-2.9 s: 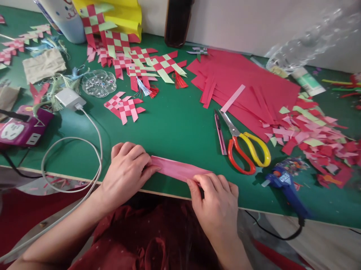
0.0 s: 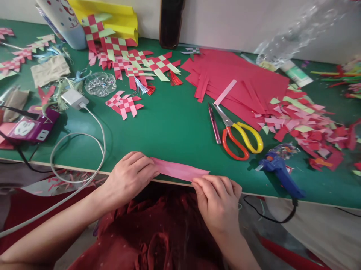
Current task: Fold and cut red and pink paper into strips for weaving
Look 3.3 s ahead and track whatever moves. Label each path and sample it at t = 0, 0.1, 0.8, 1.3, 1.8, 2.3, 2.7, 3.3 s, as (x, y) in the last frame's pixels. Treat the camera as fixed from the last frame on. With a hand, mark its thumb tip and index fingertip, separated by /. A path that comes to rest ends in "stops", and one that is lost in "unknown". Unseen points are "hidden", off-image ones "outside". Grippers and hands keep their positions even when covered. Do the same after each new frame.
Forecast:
left hand: (155, 172)/(157, 172) (156, 170)/(156, 171) (158, 164)/(153, 167) (153, 167)/(162, 168) (155, 169)/(159, 170) (161, 157)/(158, 161) (157, 156)/(155, 162) (158, 154)/(165, 151)
right hand: (196, 181)/(196, 181) (197, 180)/(199, 181) (198, 176)/(202, 182) (204, 179)/(201, 177) (203, 179)/(201, 177) (204, 169)/(206, 175) (203, 167)/(208, 175) (202, 166)/(210, 176)

